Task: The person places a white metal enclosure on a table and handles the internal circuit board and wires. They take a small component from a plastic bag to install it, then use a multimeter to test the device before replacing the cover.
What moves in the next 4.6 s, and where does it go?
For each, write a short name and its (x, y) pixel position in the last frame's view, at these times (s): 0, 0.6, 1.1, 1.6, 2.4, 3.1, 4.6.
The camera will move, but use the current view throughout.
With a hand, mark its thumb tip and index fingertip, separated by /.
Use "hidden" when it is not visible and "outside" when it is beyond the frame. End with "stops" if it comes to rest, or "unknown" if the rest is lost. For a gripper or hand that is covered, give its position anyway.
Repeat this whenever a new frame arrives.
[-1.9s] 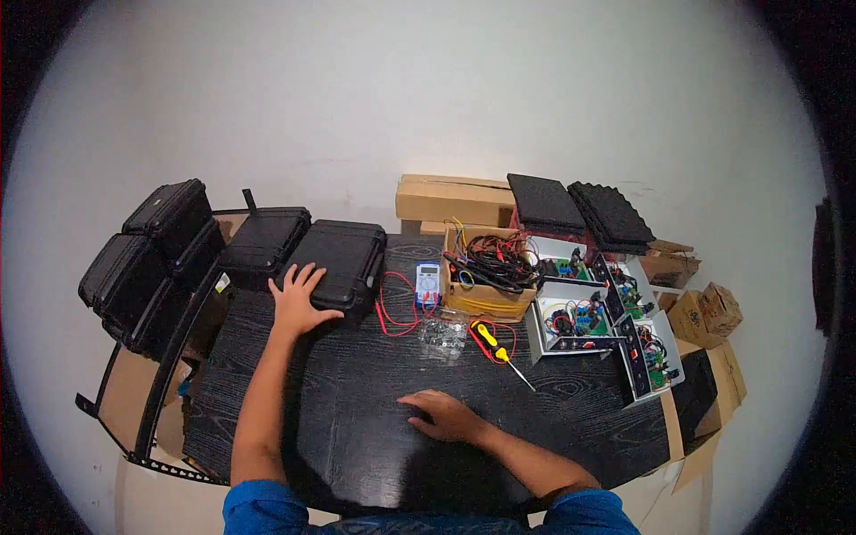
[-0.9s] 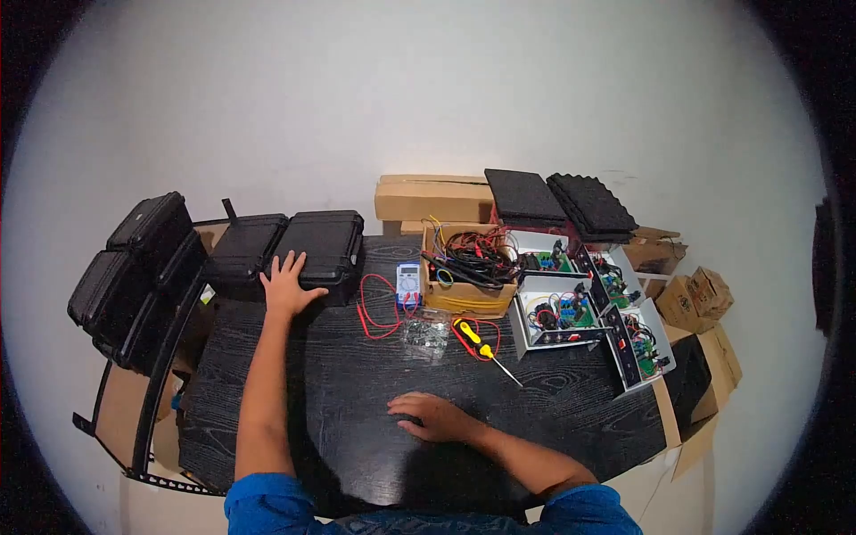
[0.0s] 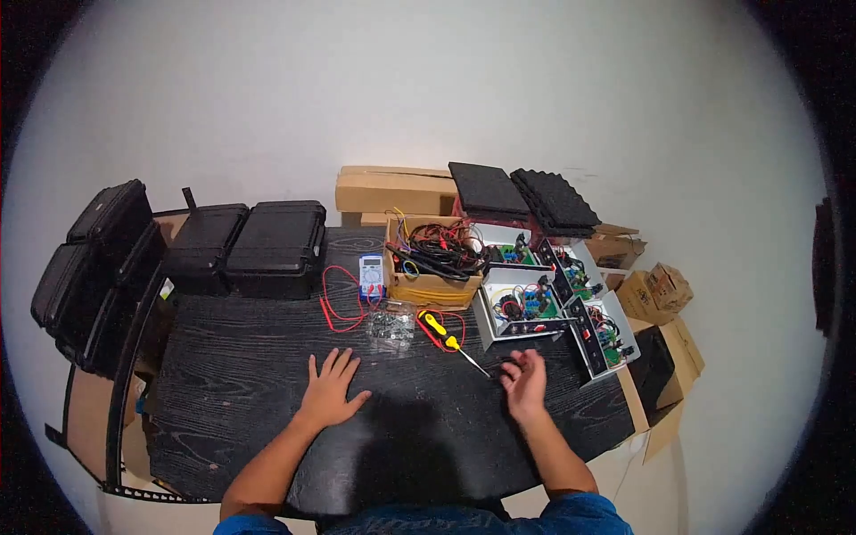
white metal enclosure with circuit board: (520, 308) (522, 307) (520, 308) (520, 307) (477, 347) (408, 390) (407, 393)
right hand: (533, 352)/(524, 351) (556, 314)/(535, 309) (553, 314)/(531, 315) (550, 316)/(531, 339) (507, 376)/(479, 384) (420, 418)/(401, 423) (460, 358)/(455, 352)

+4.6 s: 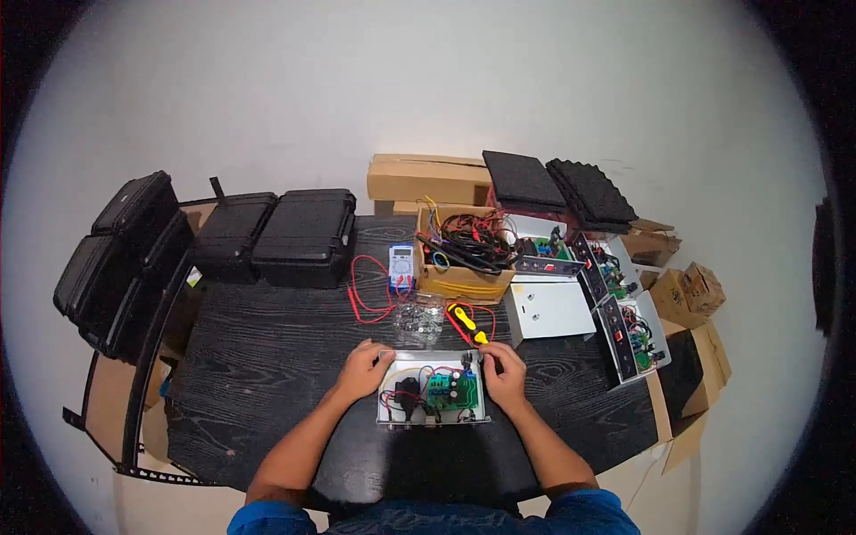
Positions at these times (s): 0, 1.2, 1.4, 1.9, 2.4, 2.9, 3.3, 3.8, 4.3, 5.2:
right hand: (488, 356)/(483, 349) (481, 360)/(475, 355) (481, 358)/(475, 352) (482, 310)/(480, 302) (432, 313)/(432, 305) (418, 308)/(422, 309) (419, 312)/(418, 307) (388, 344)/(383, 338) (427, 310)/(429, 311) (421, 303)/(426, 304)

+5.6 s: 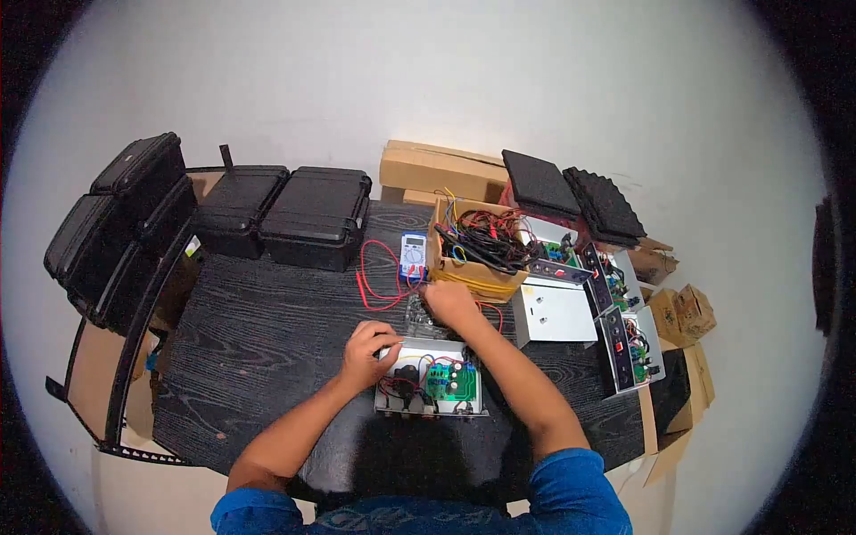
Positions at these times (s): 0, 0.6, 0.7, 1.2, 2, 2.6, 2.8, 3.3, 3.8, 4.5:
left hand: (396, 346)/(398, 339) (397, 346)/(397, 340) (397, 346)/(397, 340) (397, 345)/(399, 339) (397, 346)/(399, 338) (407, 357)/(408, 348) (408, 359)/(407, 349) (413, 368)/(405, 361) (403, 362)/(409, 355) (401, 367)/(412, 363)
right hand: (432, 299)/(434, 300) (434, 300)/(435, 299) (435, 302)/(436, 300) (435, 319)/(434, 315) (427, 330)/(428, 324) (418, 350)/(413, 346) (415, 349)/(410, 347) (416, 363)/(414, 362) (426, 351)/(421, 348) (444, 340)/(436, 335)

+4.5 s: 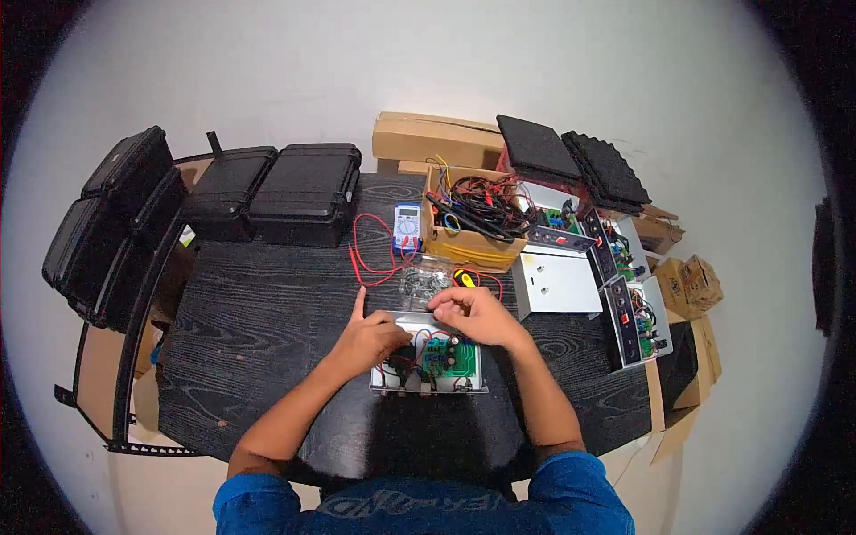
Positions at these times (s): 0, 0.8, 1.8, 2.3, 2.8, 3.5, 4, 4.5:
left hand: (396, 344)/(407, 339) (397, 377)/(408, 344) (393, 375)/(406, 348) (395, 376)/(407, 352) (391, 378)/(405, 355) (395, 371)/(405, 347) (396, 352)/(408, 328) (392, 347)/(397, 313)
right hand: (437, 315)/(430, 309) (438, 331)/(432, 311) (437, 338)/(431, 316) (437, 338)/(432, 317) (437, 338)/(432, 317) (436, 339)/(433, 317) (439, 341)/(433, 317) (458, 437)/(438, 390)

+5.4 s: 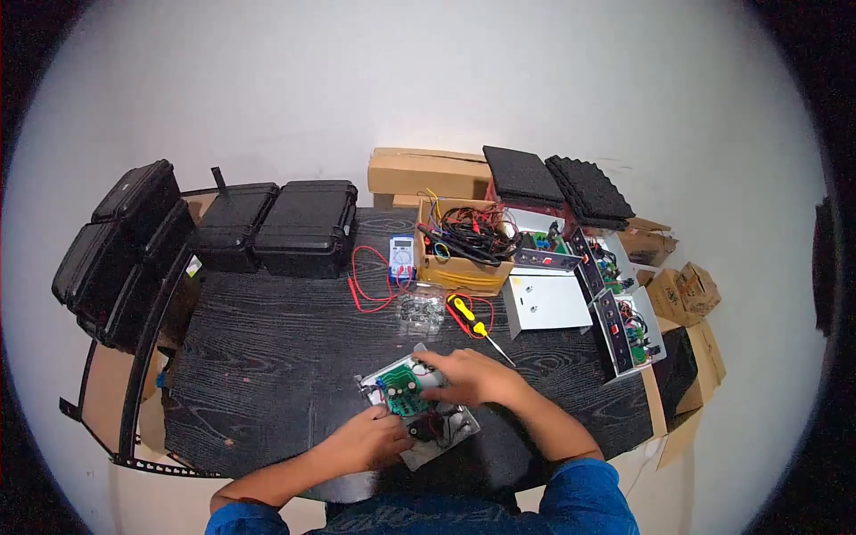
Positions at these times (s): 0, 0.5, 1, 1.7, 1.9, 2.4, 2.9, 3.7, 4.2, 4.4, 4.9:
white metal enclosure with circuit board: (417, 407) (402, 376) (403, 370) (436, 346) (433, 341) (420, 338) stops
left hand: (399, 461)/(408, 446) (431, 423)/(430, 408) (421, 413)/(423, 397) (435, 412)/(434, 376) (436, 409)/(431, 371) (428, 399)/(417, 361) (427, 398)/(414, 364) (410, 368)/(431, 348) stops
right hand: (427, 394)/(416, 354) (388, 372)/(381, 340) (465, 349)/(462, 339) (415, 410)/(423, 373) (418, 403)/(435, 362) (416, 395)/(433, 360) (417, 399)/(432, 365) (453, 324)/(451, 304) (428, 300)/(433, 301) (420, 304)/(427, 303) (438, 307)/(445, 303)

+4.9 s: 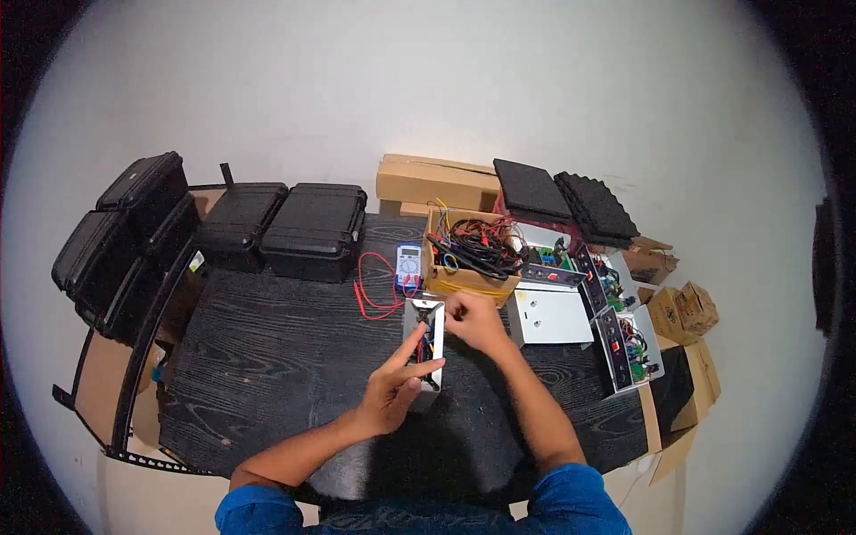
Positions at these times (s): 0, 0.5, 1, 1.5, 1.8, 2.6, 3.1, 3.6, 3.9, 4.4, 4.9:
right hand: (445, 318)/(452, 314) (438, 374)/(445, 366) (439, 377)/(447, 368) (439, 380)/(446, 371) stops

